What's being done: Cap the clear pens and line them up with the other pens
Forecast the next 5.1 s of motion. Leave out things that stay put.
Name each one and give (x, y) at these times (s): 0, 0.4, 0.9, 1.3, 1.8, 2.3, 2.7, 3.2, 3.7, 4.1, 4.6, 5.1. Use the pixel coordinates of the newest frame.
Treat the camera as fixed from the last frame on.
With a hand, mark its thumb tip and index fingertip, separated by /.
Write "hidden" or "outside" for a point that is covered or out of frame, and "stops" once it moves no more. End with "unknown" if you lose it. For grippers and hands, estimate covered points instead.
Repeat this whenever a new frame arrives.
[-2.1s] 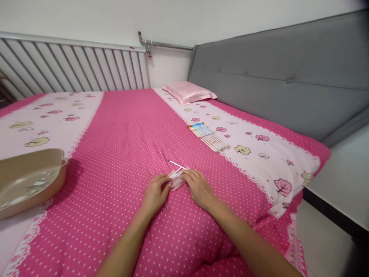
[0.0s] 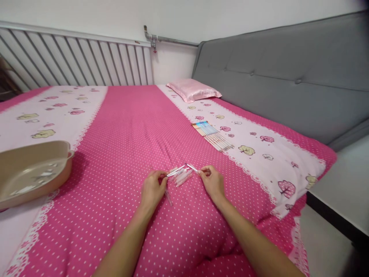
thin white pen with dark tip: (193, 168) (194, 167) (190, 164) (178, 173) (183, 169) (182, 172) (182, 173) (181, 174) (180, 175) (180, 178) (150, 159) (152, 159)
left hand: (165, 177)/(167, 175) (165, 176)/(166, 174) (174, 175)/(174, 171) (178, 178)/(180, 173) (169, 173)/(172, 168) (165, 171)/(169, 165) (164, 171)/(168, 165) (167, 174)/(172, 169) (173, 178)/(179, 172) (181, 185)/(187, 179) (156, 167)/(156, 163) (156, 167)/(156, 164)
right hand: (200, 171)/(201, 170) (198, 173)/(194, 171) (190, 170)/(186, 168) (177, 181)/(171, 176) (188, 175)/(181, 167) (190, 177)/(182, 169) (191, 178)/(182, 170) (193, 178)/(184, 171) (194, 179)/(183, 171) (190, 188)/(182, 166) (182, 188)/(174, 183) (173, 201)/(167, 198)

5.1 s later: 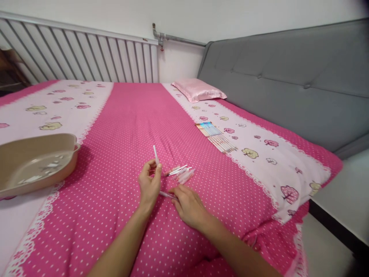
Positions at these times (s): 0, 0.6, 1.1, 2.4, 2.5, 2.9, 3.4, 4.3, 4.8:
thin white pen with dark tip: (156, 156) (176, 163) (189, 176) (189, 179) stops
clear pen cap: (167, 195) (205, 166) (213, 163) (203, 166) (202, 166) (203, 166) (202, 167) (204, 170) (204, 169)
left hand: (160, 164)/(160, 161) (177, 173)/(176, 169) (186, 183)/(189, 179) (186, 185)/(191, 181) (187, 184)/(192, 181) (187, 184)/(193, 181) (187, 184)/(192, 181) (187, 183)/(195, 179) (187, 183)/(195, 183)
right hand: (175, 199)/(169, 195) (200, 172)/(201, 169) (207, 167)/(225, 154) (197, 174)/(211, 154) (197, 175)/(211, 154) (196, 175)/(209, 155) (195, 175)/(208, 155) (195, 172)/(198, 163) (196, 173)/(199, 162)

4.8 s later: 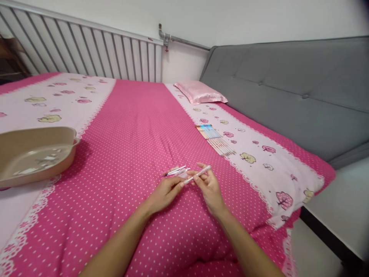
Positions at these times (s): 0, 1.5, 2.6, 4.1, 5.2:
left hand: (186, 184)/(193, 184) (185, 184)/(191, 187) (188, 188)/(187, 190) (185, 182)/(188, 186) (186, 183)/(187, 186)
right hand: (195, 174)/(198, 163) (195, 175)/(198, 161) (190, 177)/(192, 172) (196, 174)/(200, 160) (196, 174)/(196, 167)

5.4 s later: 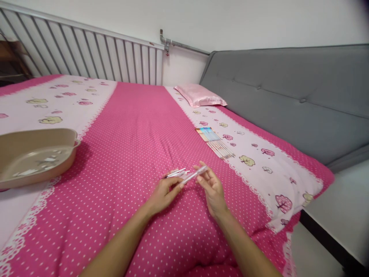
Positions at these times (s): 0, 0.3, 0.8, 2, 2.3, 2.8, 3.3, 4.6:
right hand: (198, 176)/(200, 162) (198, 175)/(201, 162) (198, 175)/(200, 166) (198, 175)/(200, 164) (198, 175)/(199, 169) (198, 175)/(198, 176) (201, 174)/(202, 166) (201, 173)/(200, 169)

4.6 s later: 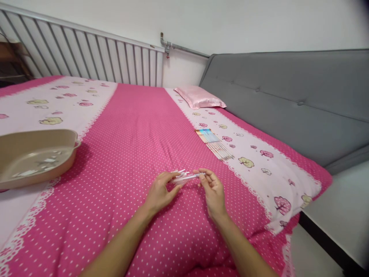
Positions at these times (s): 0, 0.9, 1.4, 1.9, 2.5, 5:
thin white pen with dark tip: (183, 179) (184, 179) (183, 175) (171, 170) (175, 176) (236, 155)
clear pen cap: (199, 175) (199, 175) (196, 170) (166, 155) (162, 163) (229, 146)
left hand: (181, 185)/(181, 175) (180, 182)/(181, 178) (177, 180)/(178, 175) (177, 176)/(177, 175) (180, 180)/(182, 179) (224, 208)/(221, 191)
right hand: (201, 174)/(199, 170) (200, 174)/(199, 170) (198, 175)/(199, 167) (188, 182)/(188, 176) (181, 188)/(180, 182) (241, 156)/(241, 157)

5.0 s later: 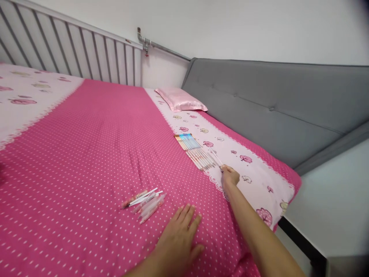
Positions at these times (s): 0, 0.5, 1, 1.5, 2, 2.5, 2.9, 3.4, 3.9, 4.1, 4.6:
thin white pen with dark tip: (218, 165) (212, 160) stops
left hand: (204, 245)/(201, 216) (202, 247)/(202, 216) (202, 245)/(202, 216) (202, 245)/(202, 216) (203, 244)/(201, 216) (206, 248)/(201, 215) (192, 264)/(197, 229) (131, 199)/(133, 195) (136, 205)/(140, 199) (132, 203)/(138, 194) (134, 207)/(138, 204)
right hand: (223, 166)/(223, 166) (218, 163)/(219, 163) (218, 162)/(218, 163) (218, 163)/(217, 164) (222, 165)/(220, 165) (218, 180)/(227, 177) (217, 194)/(225, 188) (176, 195)/(185, 182) (153, 222)/(149, 207) (155, 224)/(150, 211) (156, 224)/(153, 207)

